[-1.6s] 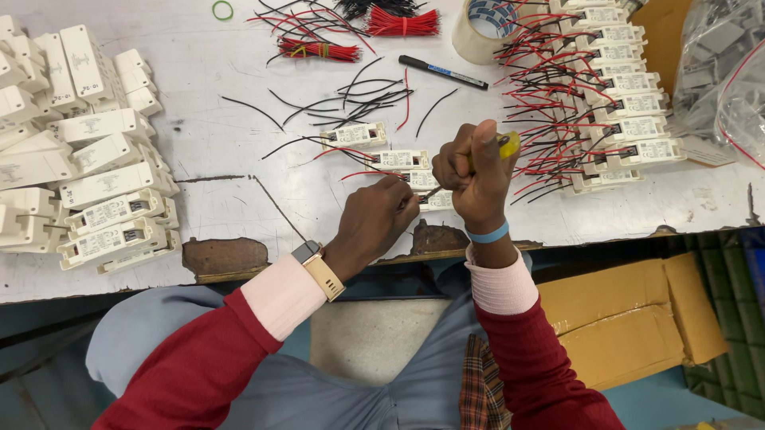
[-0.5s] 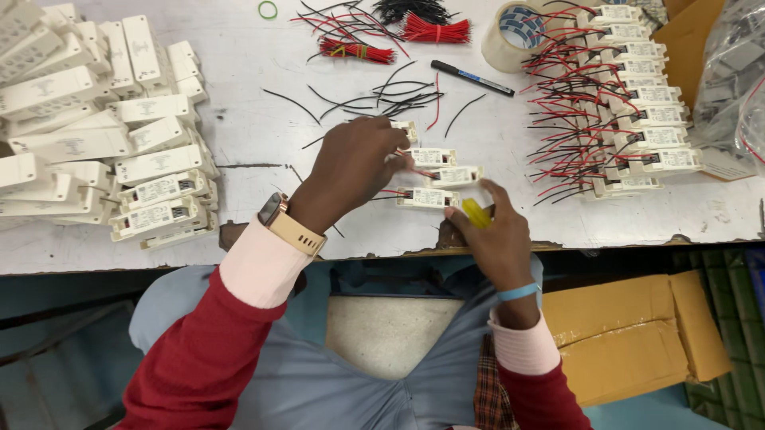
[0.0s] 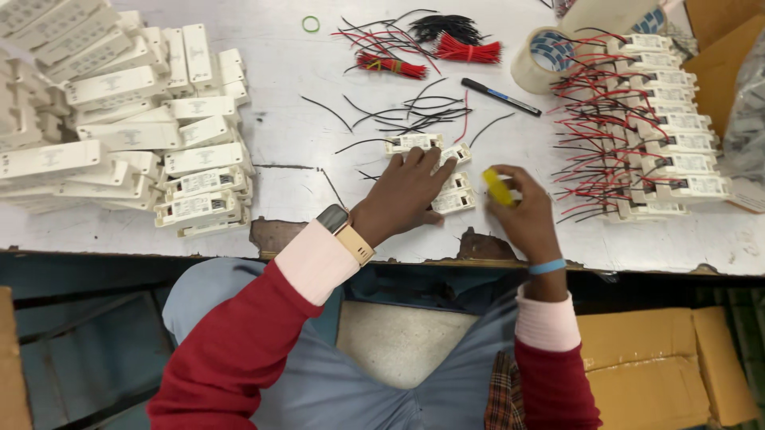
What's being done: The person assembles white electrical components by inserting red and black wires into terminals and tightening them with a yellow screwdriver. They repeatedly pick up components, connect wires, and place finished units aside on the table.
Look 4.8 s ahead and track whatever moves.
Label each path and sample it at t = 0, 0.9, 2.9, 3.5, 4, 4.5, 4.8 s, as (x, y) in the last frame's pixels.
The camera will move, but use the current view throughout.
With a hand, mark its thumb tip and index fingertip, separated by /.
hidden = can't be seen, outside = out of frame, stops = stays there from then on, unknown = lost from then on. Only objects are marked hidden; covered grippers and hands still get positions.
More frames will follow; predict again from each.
yellow screwdriver: (512, 205) (501, 205) (488, 196) (494, 199) (494, 195) (498, 199) (500, 200)
white electrical component: (414, 142) (414, 142) (414, 142) (405, 155) (422, 183) stops
white electrical component: (452, 156) (423, 154) hidden hidden hidden hidden hidden
white electrical component: (452, 184) (425, 176) hidden hidden hidden hidden hidden
white electrical component: (452, 202) (421, 202) hidden hidden hidden hidden hidden
red wire bundle with yellow band: (391, 66) (391, 66) (391, 66) (391, 66) (391, 66) (394, 57) (395, 47)
left hand: (435, 223)/(452, 161) (409, 220)/(435, 152) outside (372, 171)/(382, 160) (390, 191)/(391, 186) (390, 49)/(401, 41) (401, 47)/(400, 50)
right hand: (487, 200)/(495, 166) (479, 186)/(481, 160) (473, 182)/(477, 157) (473, 185)/(472, 158) (473, 185)/(472, 157) (477, 186)/(478, 159) (478, 188)/(481, 160)

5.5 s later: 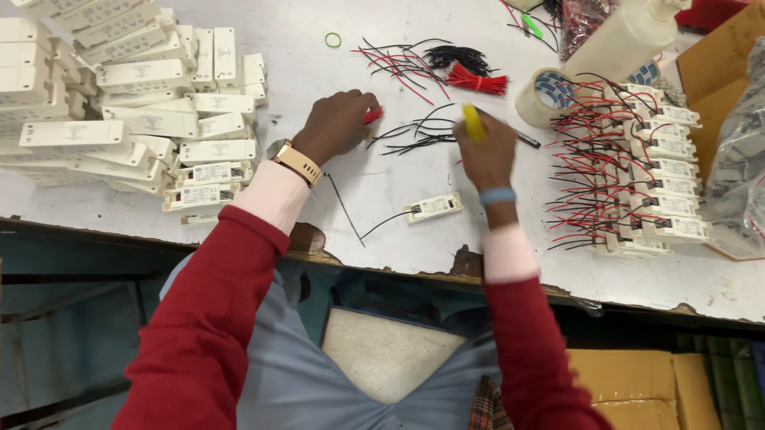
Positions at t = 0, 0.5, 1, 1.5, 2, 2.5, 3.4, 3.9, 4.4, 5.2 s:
yellow screwdriver: (482, 146) (461, 133) (468, 198) (465, 163) (503, 160) (460, 166) (459, 178) (502, 230) (593, 173) (707, 101)
white electrical component: (433, 208) (433, 208) (433, 208) (433, 208) (433, 208) (429, 208) (430, 212) (451, 210) hidden hidden
single red wire: hidden (407, 101) (421, 122) (429, 158) hidden hidden hidden (418, 199) hidden hidden
left hand: (370, 130)/(375, 111) (371, 122)/(360, 128) (416, 137)/(428, 136) (420, 159)/(429, 175) (398, 206)/(389, 210) (405, 207)/(393, 211) (408, 215)/(396, 216) (416, 200)/(409, 201) (439, 164)/(430, 170) (432, 165)/(420, 166)
right hand: (458, 124)/(469, 132) (426, 124)/(439, 118) (428, 175)/(431, 175) (440, 146)/(442, 150) (519, 138)/(496, 163) (472, 130)/(466, 170) (469, 143)/(467, 177) (470, 222)/(467, 189) unknown

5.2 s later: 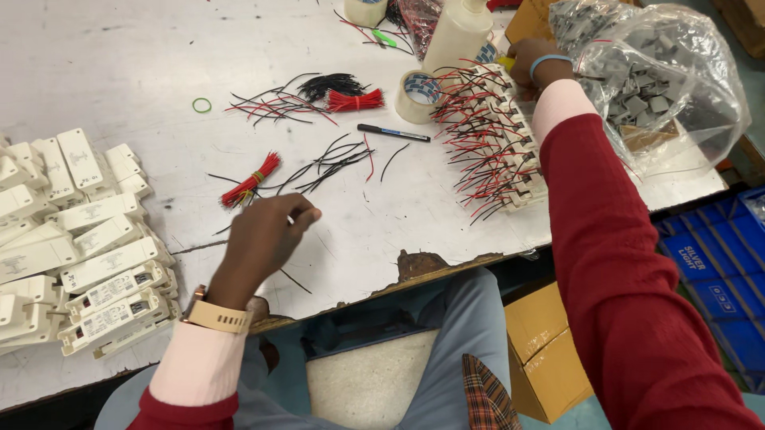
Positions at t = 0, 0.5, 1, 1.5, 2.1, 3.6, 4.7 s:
yellow screwdriver: (532, 68) (537, 61) (474, 140) (393, 242) (382, 246) stops
red wire bundle with yellow band: (250, 180) (250, 180) (252, 196) (243, 191) (249, 201) stops
white electrical component: hidden hidden hidden hidden hidden (123, 178) (313, 250)
white electrical component: hidden hidden hidden hidden hidden (92, 171) (323, 266)
left hand: (319, 215)/(310, 218) (308, 215)/(298, 219) (282, 222)/(271, 198) (246, 216)/(235, 189) (154, 205)/(159, 185) (166, 200)/(97, 154) (254, 209)/(241, 199)

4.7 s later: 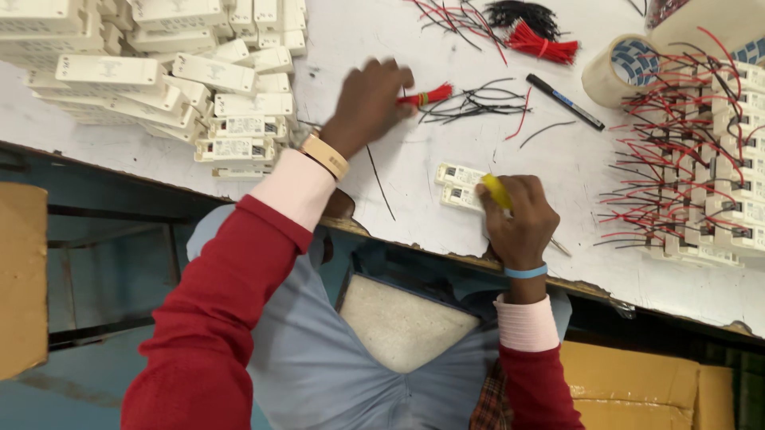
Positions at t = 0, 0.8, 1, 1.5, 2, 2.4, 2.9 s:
yellow screwdriver: (519, 210) (482, 101) (495, 100) (551, 110) (538, 170) (557, 169) (521, 137)
red wire bundle with yellow band: (418, 98) (418, 108) (423, 108) (437, 109) (394, 110) stops
small bunch of red wires: hidden hidden hidden (487, 106) (489, 108) (458, 119) (439, 156)
left hand: (411, 108)/(405, 91) (419, 100)/(417, 106) (417, 104)/(415, 111) (421, 103)/(420, 101) (487, 117)/(498, 104) (450, 134)/(458, 132) (434, 174)/(426, 166)
right hand: (480, 181)/(497, 176) (454, 109)/(447, 97) (471, 107)/(456, 96) (522, 111)/(516, 103) (502, 152)/(507, 151) (532, 153)/(529, 161) (537, 99)/(537, 141)

